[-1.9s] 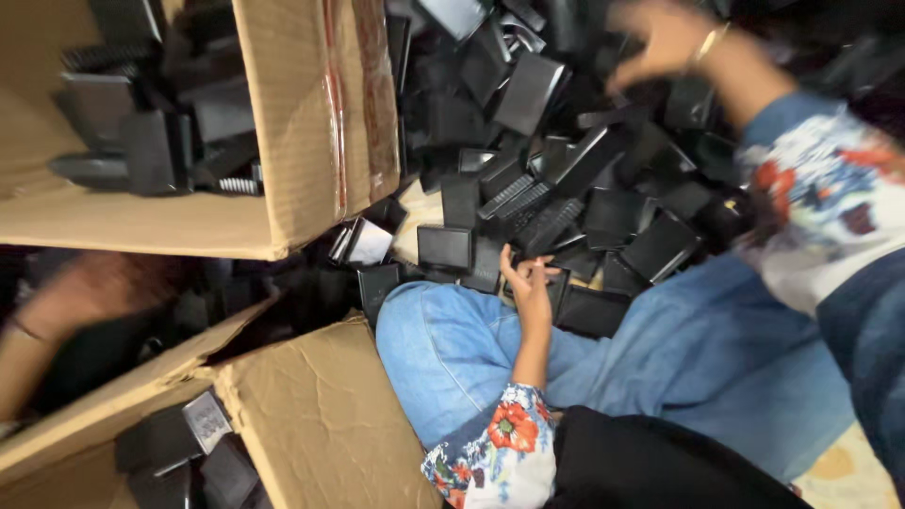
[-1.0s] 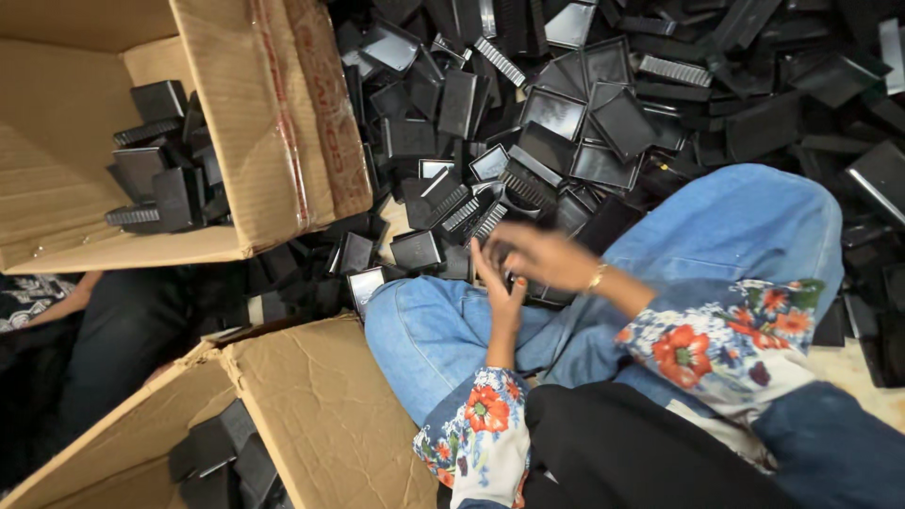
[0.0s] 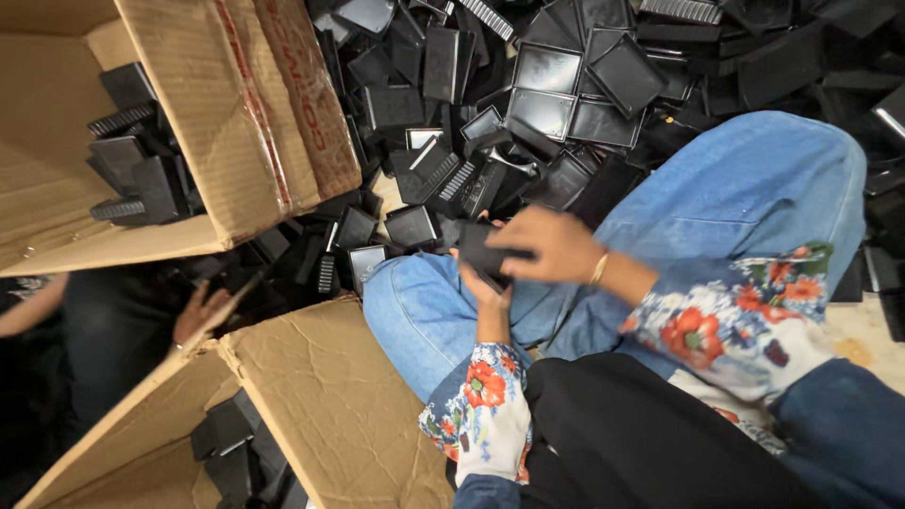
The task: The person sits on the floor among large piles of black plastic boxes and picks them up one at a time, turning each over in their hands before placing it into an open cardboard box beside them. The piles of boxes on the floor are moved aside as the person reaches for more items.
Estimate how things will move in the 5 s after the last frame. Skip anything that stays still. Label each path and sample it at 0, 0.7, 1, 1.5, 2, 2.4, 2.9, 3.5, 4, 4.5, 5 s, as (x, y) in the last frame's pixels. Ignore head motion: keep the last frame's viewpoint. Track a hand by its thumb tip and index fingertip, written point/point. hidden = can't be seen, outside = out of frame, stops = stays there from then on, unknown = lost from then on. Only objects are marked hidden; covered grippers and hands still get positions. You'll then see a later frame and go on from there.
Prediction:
black plastic box: (488, 252) (503, 243) (509, 242) (557, 262) (553, 248) (530, 263) (503, 295) (488, 297) (520, 289) (529, 289) (532, 296)
black plastic box: hidden hidden hidden hidden hidden hidden (523, 148) (476, 235) (503, 214) (518, 226) (527, 231)
left hand: (450, 249)/(480, 214) (483, 246)/(492, 208) (498, 244)/(519, 218) (545, 239)/(555, 230) (560, 261)/(541, 221) (516, 263)/(509, 254) (474, 250)/(494, 270) (449, 241)/(481, 210) (472, 226)/(497, 209) (508, 228)/(507, 206) (532, 235)/(535, 219)
right hand: (510, 265)/(494, 231) (498, 252)/(497, 210) (501, 253)/(500, 216) (518, 212)/(532, 229) (523, 187)/(529, 209) (509, 224)/(521, 225) (529, 174)/(539, 160) (523, 199)/(493, 185) (509, 229)/(523, 202) (504, 219)/(494, 191) (508, 218)/(499, 199)

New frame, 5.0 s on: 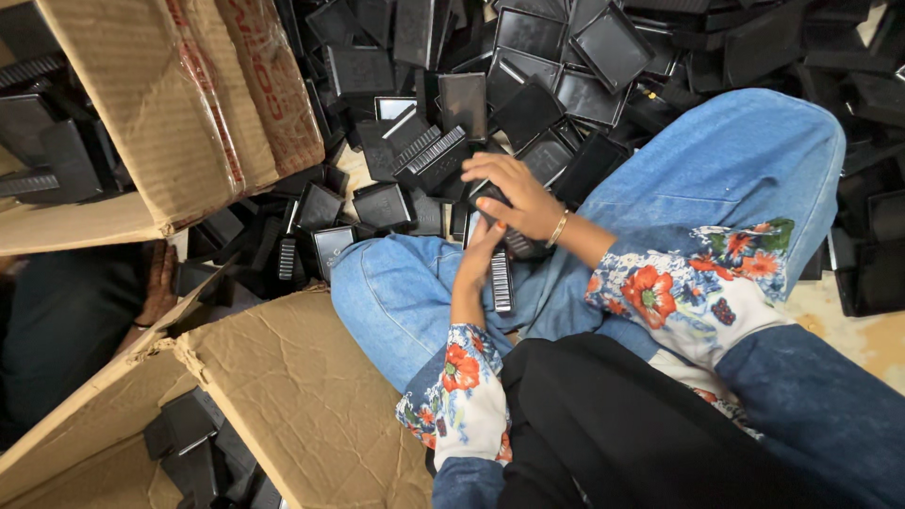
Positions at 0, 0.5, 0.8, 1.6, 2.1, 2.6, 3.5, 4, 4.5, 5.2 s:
black plastic box: (501, 280) (502, 288) (504, 285) (400, 390) hidden hidden hidden hidden hidden hidden
black plastic box: (498, 215) (524, 239) (515, 239) (308, 336) hidden hidden hidden hidden hidden hidden
black plastic box: hidden hidden hidden (531, 226) (527, 231) (489, 219) (483, 223) (486, 231) (491, 232) (499, 220)
left hand: (502, 219)/(503, 202) (516, 226)/(526, 217) (511, 233)/(501, 198) (334, 346)/(284, 302) (235, 378)/(221, 337) (484, 224)/(489, 206) (466, 226)/(470, 201) (479, 232)/(469, 206) (489, 231)/(484, 209) (503, 240)/(475, 199)
right hand: (481, 202)/(471, 182) (488, 198)/(498, 204) (492, 186)/(489, 189) (526, 132)/(521, 127) (499, 227)/(496, 214) (494, 215)/(490, 189) (475, 197)/(466, 160) (471, 208)/(459, 180) (477, 208)/(464, 189) (487, 176)/(480, 181)

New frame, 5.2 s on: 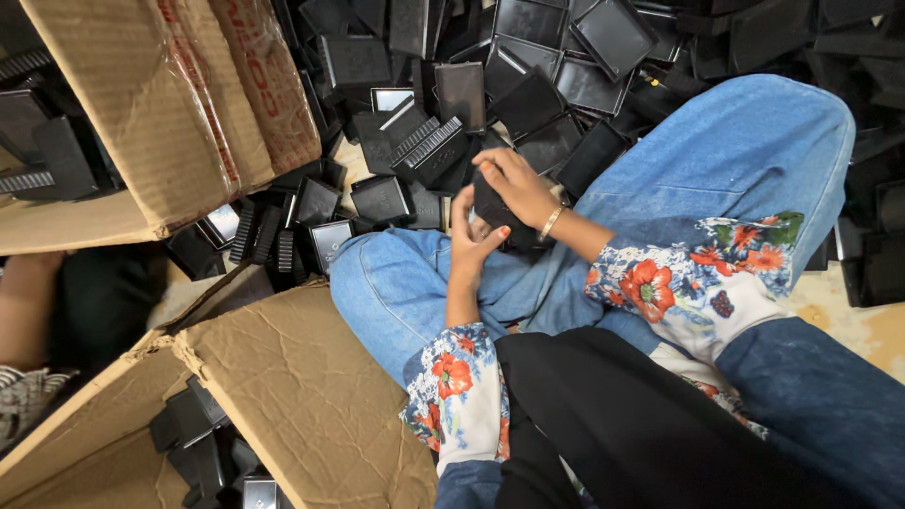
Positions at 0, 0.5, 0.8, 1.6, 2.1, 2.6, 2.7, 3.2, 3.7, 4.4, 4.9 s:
black plastic box: (502, 209) (510, 247) (495, 244) (500, 263) (472, 275) (477, 266) (483, 263) (486, 261) (497, 275) (505, 274) (507, 293)
black plastic box: hidden hidden hidden (493, 192) (483, 192) (526, 108) (528, 101) (519, 152) (498, 205) (493, 209) (518, 230)
left hand: (507, 230)/(478, 189) (541, 250)/(501, 216) (485, 236)/(475, 233) (483, 214)/(472, 198) (441, 215)/(480, 212) (443, 206)/(451, 182) (450, 206)/(454, 182) (452, 203)/(458, 181) (485, 215)/(475, 189) (494, 219)/(489, 194) (519, 234)/(522, 212)
right hand: (489, 165)/(482, 170) (470, 195)/(470, 213) (488, 198)/(500, 185) (494, 183)/(491, 180) (496, 229)/(464, 154) (533, 135)/(527, 69) (530, 138)/(539, 67) (529, 181)/(509, 126) (476, 209)/(483, 140) (486, 183)/(484, 154) (484, 182)/(500, 201)

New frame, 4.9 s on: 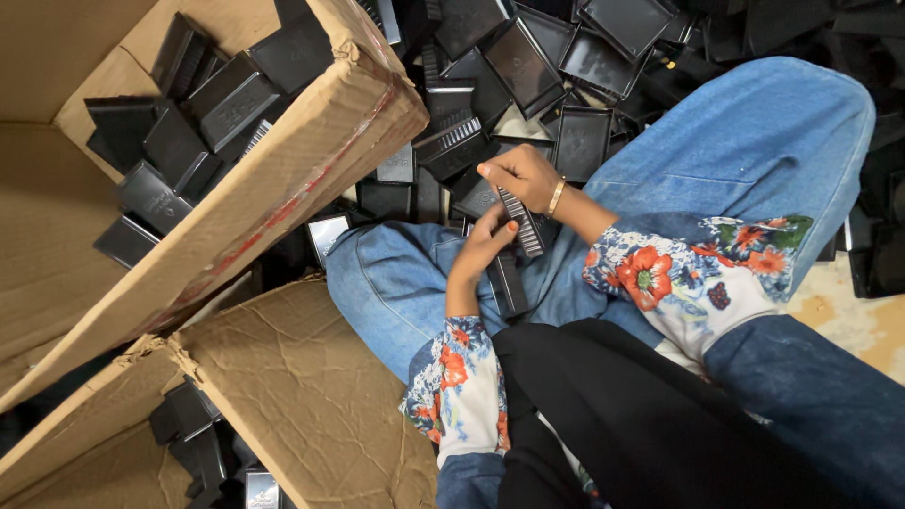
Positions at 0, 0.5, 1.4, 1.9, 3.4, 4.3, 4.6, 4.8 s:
left hand: (518, 223)/(521, 200) (520, 237)/(492, 185) (162, 478)/(144, 437) (396, 220)/(418, 184) (427, 195)/(456, 168) (439, 197)/(445, 175) (452, 195)/(453, 173) (458, 195)/(466, 172)
right hand: (483, 170)/(499, 189) (498, 127)/(488, 164) (473, 154)/(469, 164) (524, 131)/(537, 109) (500, 150)/(482, 134) (457, 202)/(452, 157) (463, 197)/(461, 154) (465, 197)/(462, 154)

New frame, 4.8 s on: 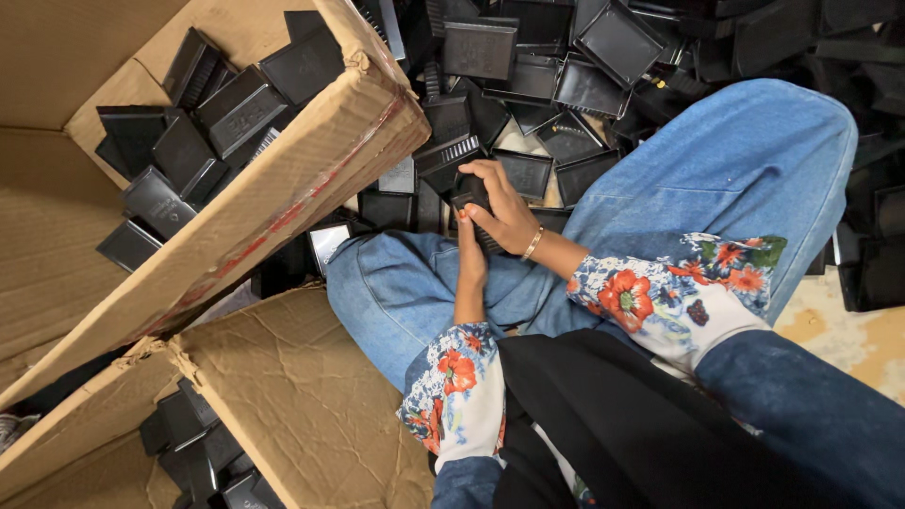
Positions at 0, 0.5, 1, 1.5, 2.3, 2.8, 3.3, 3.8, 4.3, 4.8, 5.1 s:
black plastic box: (475, 206) (480, 212) (510, 225) (494, 221) (515, 208) (505, 213) (514, 205) (474, 193) (466, 221) (459, 253) (461, 249)
ribbed black plastic box half: (450, 160) (450, 160) (450, 160) (450, 160) (450, 160) (450, 160) (450, 160) (450, 160) (450, 160) (450, 160) (458, 200)
left hand: (460, 209)/(468, 186) (470, 211)/(481, 192) (497, 224)/(500, 196) (507, 238)/(476, 208) (509, 240)/(504, 215) (533, 240)/(495, 193) (526, 224)/(505, 200) (485, 210)/(461, 198) (455, 214)/(445, 202) (408, 232)/(441, 233) (415, 224)/(425, 202)
right hand: (468, 209)/(466, 167) (469, 209)/(468, 179) (488, 179)/(493, 195) (479, 172)/(465, 175) (503, 152)/(498, 175) (500, 155)/(502, 169) (542, 124)/(528, 167) (480, 192)/(475, 165) (462, 229)/(448, 201) (475, 177)/(480, 134) (470, 208)/(471, 187)

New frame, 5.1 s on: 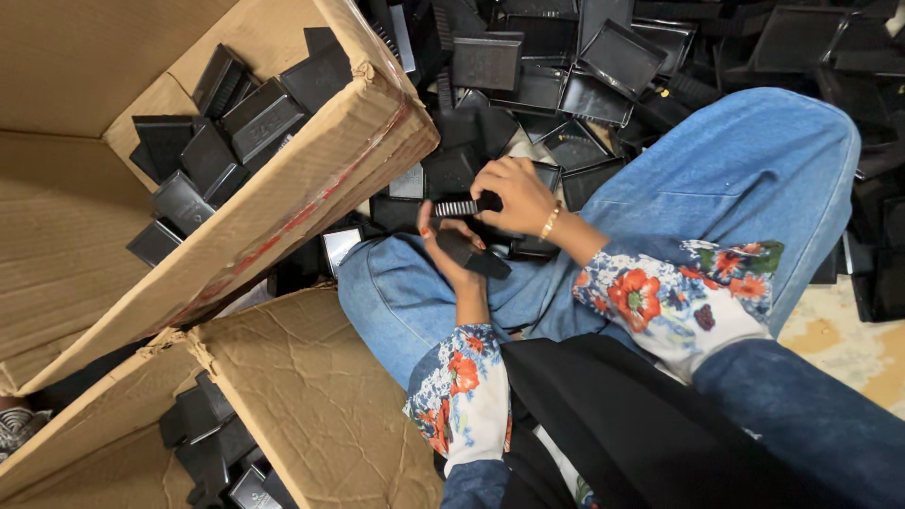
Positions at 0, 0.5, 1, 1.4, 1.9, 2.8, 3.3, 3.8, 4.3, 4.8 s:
black plastic box: (471, 254) (491, 266) (476, 263) (491, 254) (508, 257) (526, 266) (534, 276) (520, 260) stops
black plastic box: hidden hidden (532, 140) (500, 207) (520, 209) (528, 218) (546, 235) (511, 204) (528, 211) (528, 216)
left hand: (426, 230)/(437, 208) (461, 225)/(479, 214) (437, 229)/(448, 201) (453, 213)/(458, 188) (491, 210)/(504, 197) (522, 220)/(514, 192) (546, 234)/(545, 206) (510, 218)/(495, 188) (518, 222)/(518, 197) (521, 218)/(522, 198)
right hand: (480, 214)/(481, 193) (463, 234)/(462, 177) (513, 168)/(529, 105) (499, 231)/(488, 191) (499, 189)/(499, 162) (510, 182)/(501, 172) (520, 190)/(518, 199) (500, 203)/(490, 159) (514, 189)/(501, 172) (514, 193)/(502, 176)

